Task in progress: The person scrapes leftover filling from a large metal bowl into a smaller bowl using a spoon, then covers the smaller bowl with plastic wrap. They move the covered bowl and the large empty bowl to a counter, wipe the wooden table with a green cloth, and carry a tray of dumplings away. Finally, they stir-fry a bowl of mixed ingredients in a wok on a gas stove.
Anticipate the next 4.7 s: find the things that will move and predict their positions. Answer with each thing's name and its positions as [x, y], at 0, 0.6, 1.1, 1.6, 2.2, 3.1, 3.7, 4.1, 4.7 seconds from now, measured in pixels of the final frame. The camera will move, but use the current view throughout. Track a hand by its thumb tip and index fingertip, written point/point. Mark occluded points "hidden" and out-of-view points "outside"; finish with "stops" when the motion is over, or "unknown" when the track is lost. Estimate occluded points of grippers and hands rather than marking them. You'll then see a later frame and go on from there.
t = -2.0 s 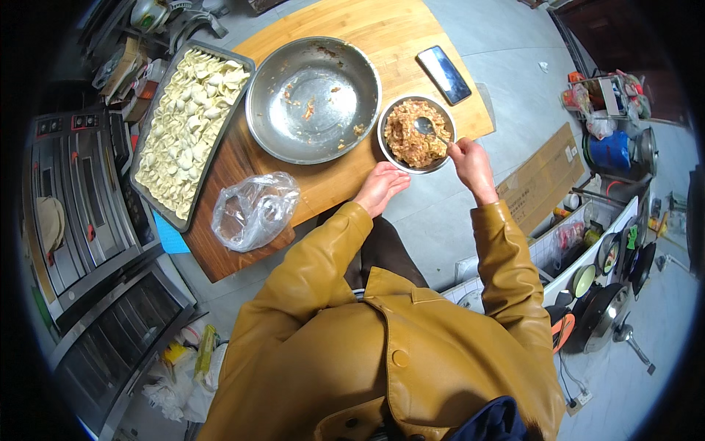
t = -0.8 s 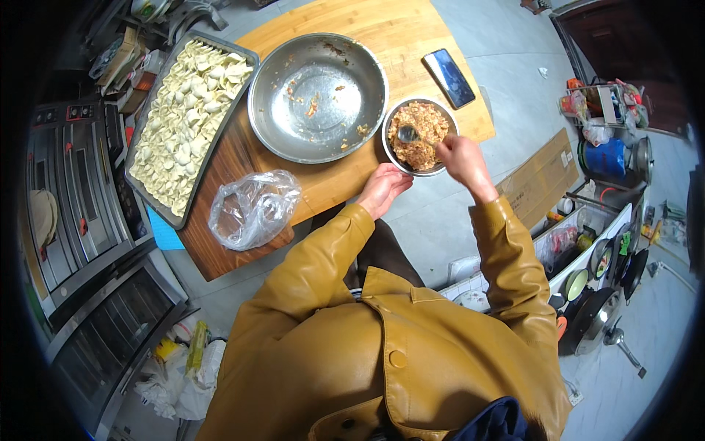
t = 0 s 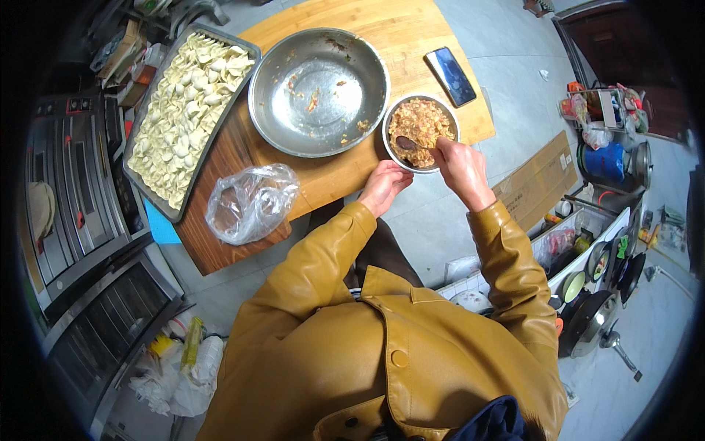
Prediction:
metal spoon: [418, 146] [423, 118] [434, 144] [428, 145] [427, 154] [433, 130] [430, 111] [426, 107] [442, 136]
left hand: [402, 173]/[403, 164] [399, 171]/[400, 163] [395, 165]/[396, 161] [388, 153]/[393, 157] stops
right hand: [432, 149]/[442, 155] [442, 122]/[449, 127] [452, 157]/[453, 169] [448, 160]/[451, 166] [445, 165]/[445, 177] [452, 143]/[456, 149] [446, 113]/[447, 114] [450, 109]/[455, 115] [464, 152]/[457, 158]

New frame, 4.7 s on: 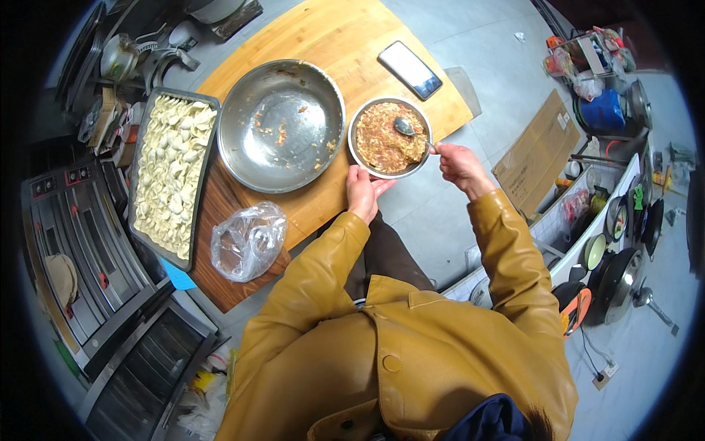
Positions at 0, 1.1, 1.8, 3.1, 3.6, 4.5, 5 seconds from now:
metal spoon: [414, 135] [412, 149] [402, 165] [418, 149] [367, 145] [399, 90] [407, 77]
large metal mixing bowl: [281, 126] [281, 126] [281, 126] [281, 126] [281, 124] [365, 172] [377, 177]
left hand: [362, 164]/[371, 165] [366, 167]/[373, 166] [366, 169]/[371, 168] [334, 187]/[338, 178] [284, 177]/[288, 163] [292, 194]/[305, 160] [305, 196]/[319, 151]
right hand: [441, 145]/[435, 153] [428, 166]/[425, 173] [403, 183]/[396, 189] [439, 167]/[442, 177] [398, 164]/[392, 168] [428, 100]/[432, 94] [453, 100]/[439, 83]

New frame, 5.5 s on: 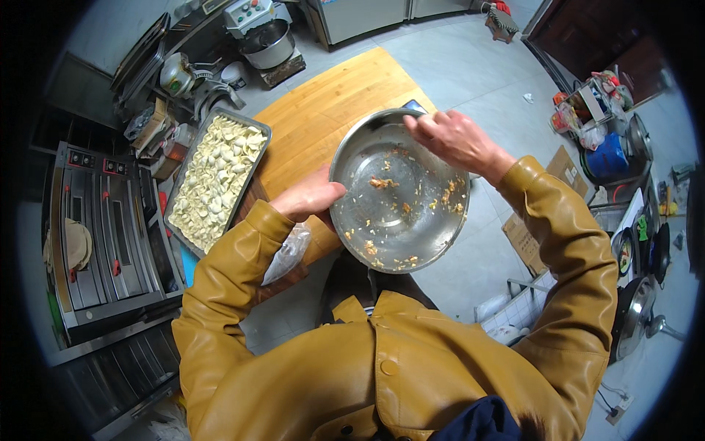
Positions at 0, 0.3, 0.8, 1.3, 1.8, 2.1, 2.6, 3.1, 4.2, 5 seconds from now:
metal spoon: [399, 126] [428, 169] [449, 129] [397, 172] [419, 151] [407, 172] [419, 144] [399, 189] [388, 179] [409, 200]
large metal mixing bowl: [400, 191] [392, 178] [399, 170] [409, 157] [407, 158] [404, 157] [407, 159] [414, 159] [405, 145] [388, 145]
left hand: [343, 193]/[355, 171] [343, 186]/[355, 167] [346, 174]/[359, 157] [353, 172]/[365, 154] [348, 175]/[357, 151] [345, 175]/[352, 147] [345, 178]/[349, 151] [352, 179]/[357, 149] [347, 189]/[347, 159] [338, 201]/[334, 173]
right hand: [430, 135]/[417, 122] [453, 171]/[447, 163] [471, 166]/[469, 158] [445, 182]/[426, 169] [451, 167]/[436, 151] [450, 174]/[431, 159] [445, 175]/[430, 159] [436, 190]/[415, 178] [412, 188]/[408, 185] [429, 224]/[422, 216]

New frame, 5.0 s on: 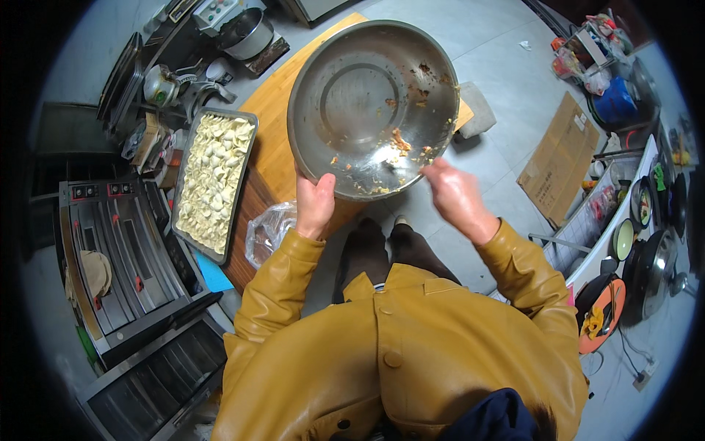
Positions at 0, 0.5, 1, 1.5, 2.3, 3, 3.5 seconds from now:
metal spoon: [405, 164] [389, 190] [392, 171] [361, 192] [397, 166] [375, 194] [378, 182]
large metal mixing bowl: [373, 109] [370, 111] [371, 114] [359, 117] [353, 121] stops
left hand: [330, 178]/[322, 149] [329, 179]/[316, 150] [333, 182]/[319, 154] [325, 183]/[309, 157] [316, 189]/[298, 161] [313, 192]/[297, 164] [319, 193]/[301, 166]
right hand: [430, 188]/[422, 180] [436, 190]/[424, 184] [411, 187]/[403, 178] [409, 191]/[407, 188] [411, 200]/[401, 188] [411, 209]/[404, 204] [403, 201]/[398, 193]

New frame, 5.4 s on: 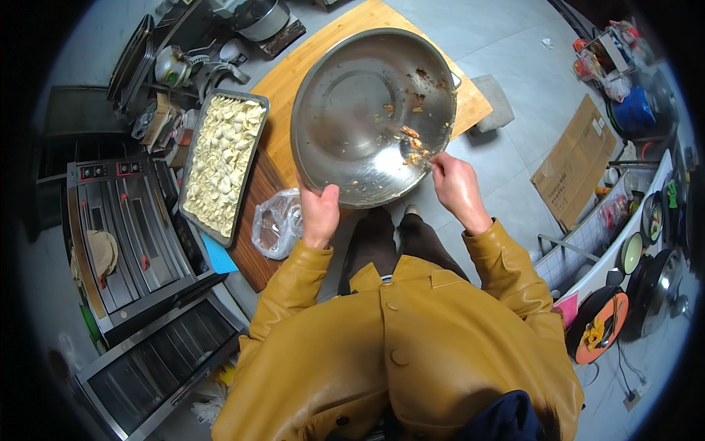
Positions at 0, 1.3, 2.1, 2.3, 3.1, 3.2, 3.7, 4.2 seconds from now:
metal spoon: [416, 153] [407, 131] [408, 100] [420, 115] [404, 131] [405, 104] [401, 122] [388, 124]
large metal mixing bowl: [373, 117] [362, 122] [354, 117] [351, 117] [360, 113] [360, 114] [367, 111] [371, 108]
left hand: [333, 187]/[322, 158] [321, 191]/[306, 162] [317, 188]/[292, 156] [315, 186]/[288, 155] [323, 184]/[295, 151] [323, 183]/[296, 149] [328, 181]/[304, 146] [330, 178]/[310, 147]
right hand: [422, 169]/[419, 167] [425, 138]/[424, 143] [431, 116]/[425, 126] [434, 132]/[428, 141] [416, 142]/[411, 148] [421, 133]/[416, 139] [410, 140]/[407, 147] [410, 150]/[407, 159]

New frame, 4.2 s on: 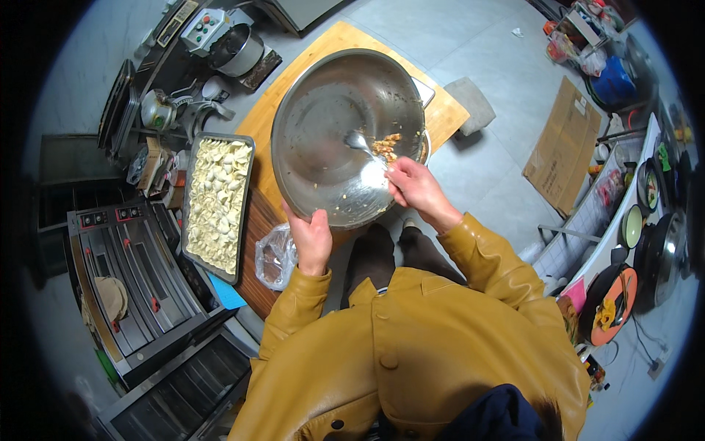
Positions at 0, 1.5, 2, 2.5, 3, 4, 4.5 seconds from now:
metal spoon: [367, 150] [383, 156] [393, 158] [368, 163] [376, 165] [391, 158] [404, 159]
large metal mixing bowl: [348, 138] [346, 137] [337, 149] [336, 146] [334, 140] [331, 144] [320, 144]
left hand: [319, 211]/[296, 183] [317, 213]/[291, 184] [309, 218]/[276, 192] [315, 213]/[281, 187] [316, 210]/[279, 185] [313, 212]/[276, 187] [304, 212]/[269, 188]
right hand: [392, 171]/[391, 180] [403, 170]/[407, 180] [411, 172]/[415, 174] [387, 175]/[390, 182] [396, 176]/[399, 182] [406, 173]/[411, 174] [419, 175]/[425, 177]

